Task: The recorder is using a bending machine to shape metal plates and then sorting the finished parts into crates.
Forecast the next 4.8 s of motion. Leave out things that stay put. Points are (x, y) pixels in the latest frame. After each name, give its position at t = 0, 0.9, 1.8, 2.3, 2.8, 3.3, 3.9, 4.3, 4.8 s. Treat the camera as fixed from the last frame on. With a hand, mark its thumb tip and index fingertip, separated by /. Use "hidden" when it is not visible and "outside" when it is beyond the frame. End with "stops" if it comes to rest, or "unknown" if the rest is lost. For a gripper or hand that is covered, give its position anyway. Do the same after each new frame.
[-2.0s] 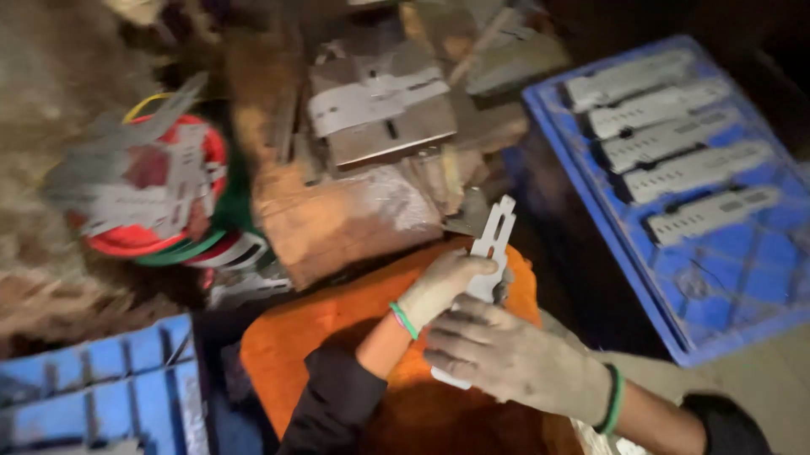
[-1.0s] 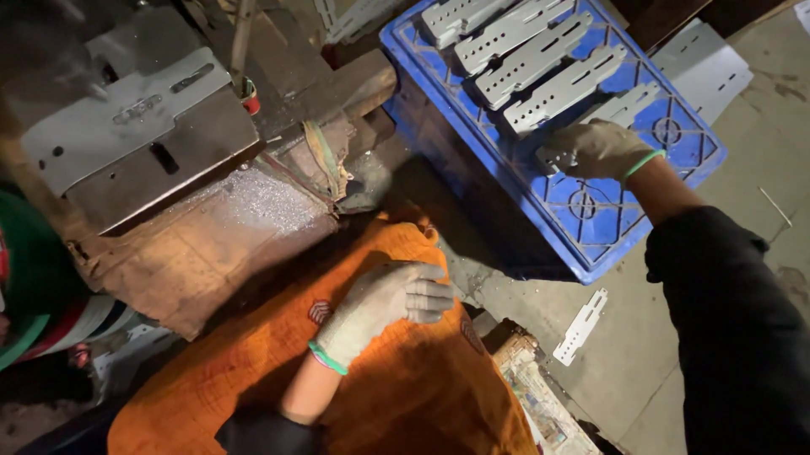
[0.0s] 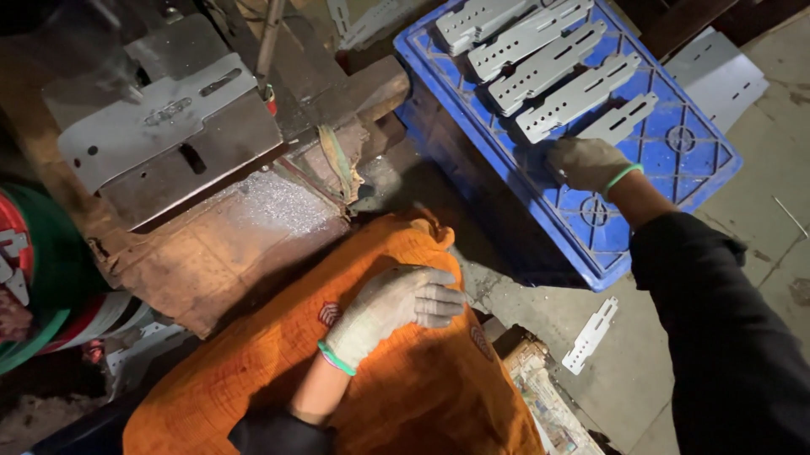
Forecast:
stack of slotted metal plates: (607, 129) hidden hidden hidden hidden hidden (560, 186) stops
left hand: (418, 274)/(448, 282) outside outside outside outside outside outside (329, 443)/(340, 404) outside/(286, 397)
right hand: (569, 170)/(554, 164) (349, 281)/(352, 272) (295, 389)/(280, 384) (294, 397)/(278, 390) (287, 408)/(278, 398) (293, 397)/(284, 386) outside/(254, 450) (418, 433)/(390, 421) outside/(328, 371)

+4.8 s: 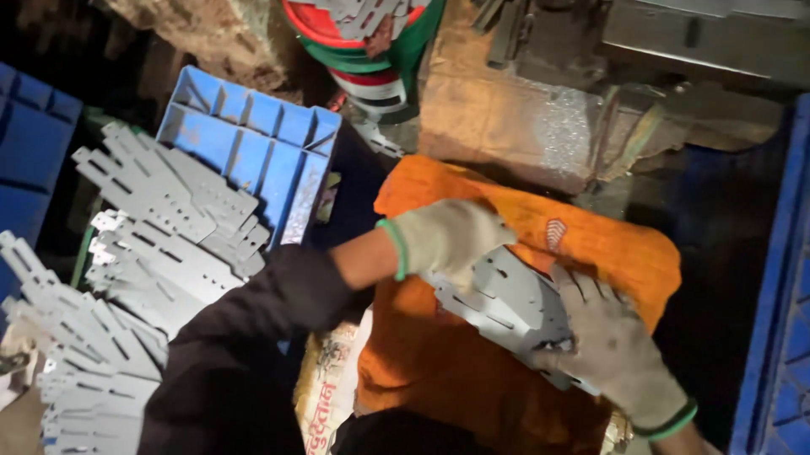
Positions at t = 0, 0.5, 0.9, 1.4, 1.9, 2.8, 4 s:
stack of slotted metal plates: (509, 306) (505, 314) (478, 335) (577, 294) outside outside (599, 195)
left hand: (462, 298)/(503, 251) (435, 313)/(465, 272) (419, 336)/(425, 278) (604, 387)/(645, 244) outside outside (639, 157)/(641, 155)
right hand: (523, 366)/(546, 266) (518, 352)/(517, 277) (508, 345)/(507, 312) (673, 240)/(747, 250) (758, 145)/(699, 78) (709, 93)/(681, 54) (538, 266)/(580, 218)

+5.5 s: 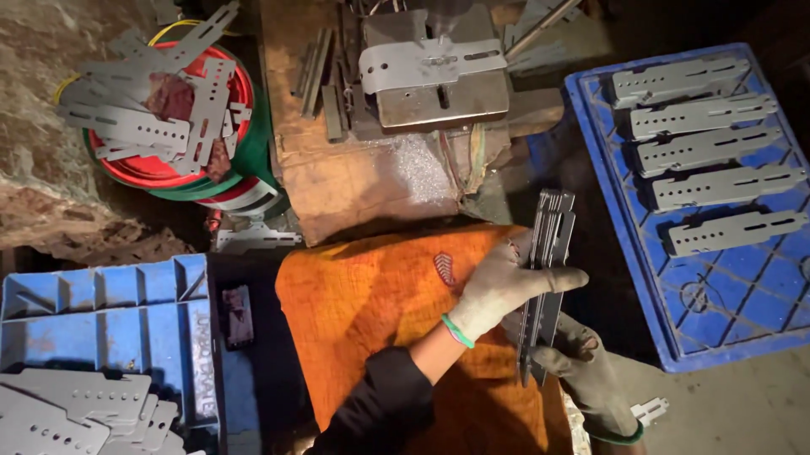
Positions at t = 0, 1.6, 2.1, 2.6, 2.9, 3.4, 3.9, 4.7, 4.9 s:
stack of slotted metal plates: (545, 284) (470, 243) (464, 184) (478, 179) (482, 148) (472, 147) (479, 166) (472, 181) (471, 179)
metal press lever with black grip: (547, 21) (547, 21) (547, 21) (547, 21) (547, 21) (547, 21) (547, 21) (601, 64) (596, 80)
left hand: (580, 281)/(558, 266) (514, 233)/(508, 222) (496, 165)/(485, 183) (488, 150)/(508, 146) (492, 116)/(525, 115) (480, 122)/(506, 121) (477, 127)/(496, 128) (473, 134)/(495, 138) (472, 131)/(495, 137)

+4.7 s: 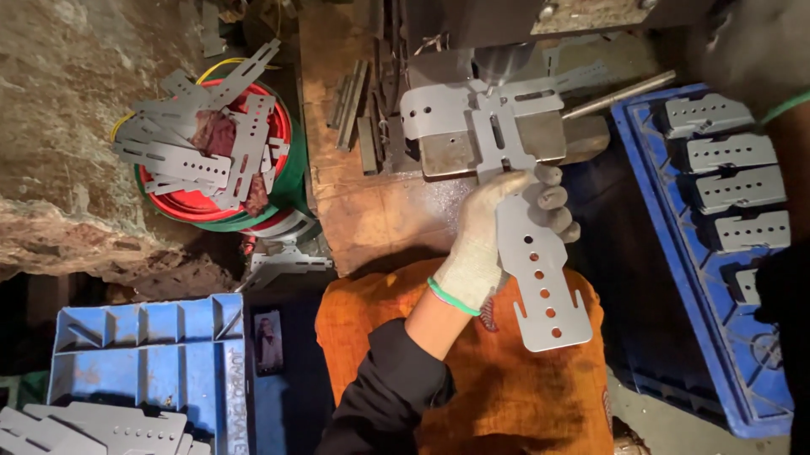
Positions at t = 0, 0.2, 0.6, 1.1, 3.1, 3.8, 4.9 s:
stack of slotted metal plates: (524, 221) (524, 220) (515, 216) (514, 204) (505, 204) (597, 187) (617, 302)
metal press lever with black grip: (652, 83) (648, 102) (634, 109) (612, 134) (611, 40) stops
left hand: (526, 172)/(550, 178) (525, 170)/(551, 177) (522, 163)/(548, 173) (516, 157)/(539, 168) (510, 168)/(527, 182) (586, 218)/(577, 222) (607, 267)/(599, 230)
right hand: (711, 33)/(718, 38) (705, 60)/(720, 75) (709, 92)/(735, 83) (623, 97)/(678, 45) (637, 171)/(672, 121) (610, 310)/(611, 305) (544, 345)/(541, 328)

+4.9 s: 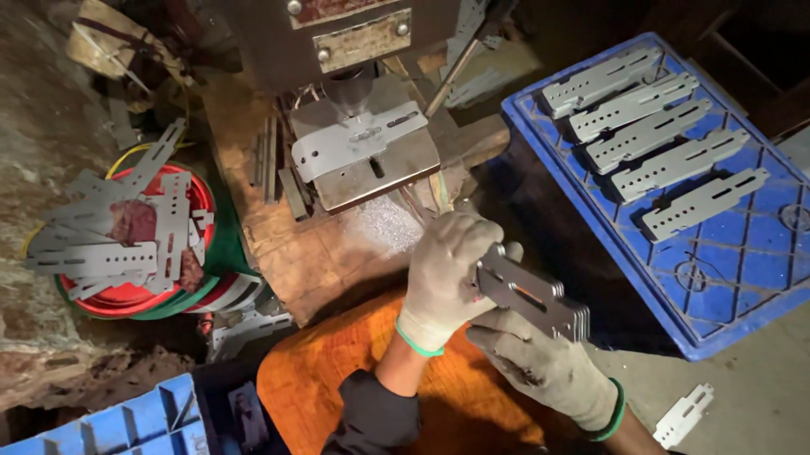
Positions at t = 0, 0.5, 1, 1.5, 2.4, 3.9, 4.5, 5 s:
stack of slotted metal plates: (532, 293) (581, 322) (598, 268) (656, 319) (713, 179) hidden (501, 407) (501, 407)
thin stack of slotted metal plates: outside outside outside outside outside outside (565, 309) (506, 276)
left hand: (514, 263)/(492, 233) (534, 278)/(513, 256) (521, 244)/(525, 272) (561, 287)/(573, 310) (547, 280)/(545, 274) (519, 262)/(514, 261) (558, 288)/(549, 229) (455, 217)/(474, 202)
right hand: (487, 350)/(474, 336) (486, 360)/(471, 339) (492, 388)/(460, 370) (527, 413)/(489, 375) (655, 232)/(641, 224) outside/(503, 430) (558, 336)/(572, 327) (515, 407)/(521, 345)

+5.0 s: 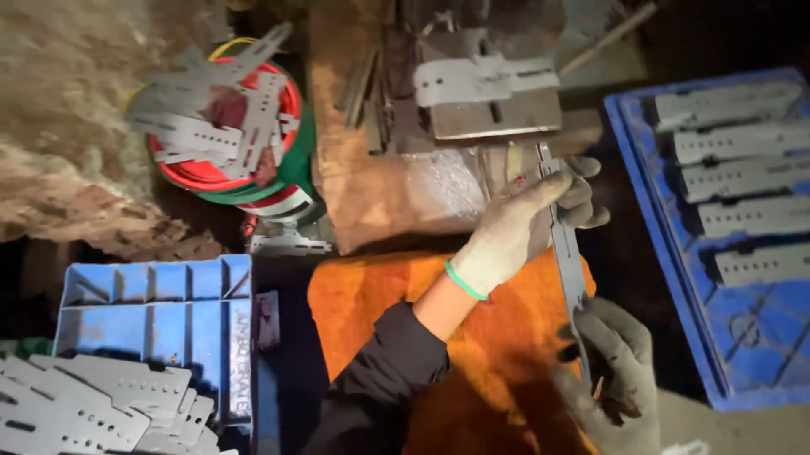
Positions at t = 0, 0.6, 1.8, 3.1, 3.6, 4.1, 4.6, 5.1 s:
thin stack of slotted metal plates: (566, 259) (514, 175) (517, 180) (515, 186) (516, 191) (514, 192) (499, 195) (511, 195)
metal press lever with black grip: (620, 32) (620, 32) (620, 32) (637, 54) (621, 106) (615, 126) (603, 138) (577, 150)
left hand: (562, 177)/(584, 168) (526, 166)/(546, 158) (536, 175)/(548, 175) (510, 171)/(519, 169) (507, 169)/(512, 161) (506, 169)/(512, 162) (493, 174)/(503, 164) (504, 169)/(513, 162)
right hand: (560, 370)/(587, 314) (526, 253)/(517, 215) (546, 226)/(583, 148) (634, 75)/(665, 37) (621, 123)/(653, 103) (612, 140)/(644, 133) (590, 148)/(612, 142) (578, 154)/(584, 153)

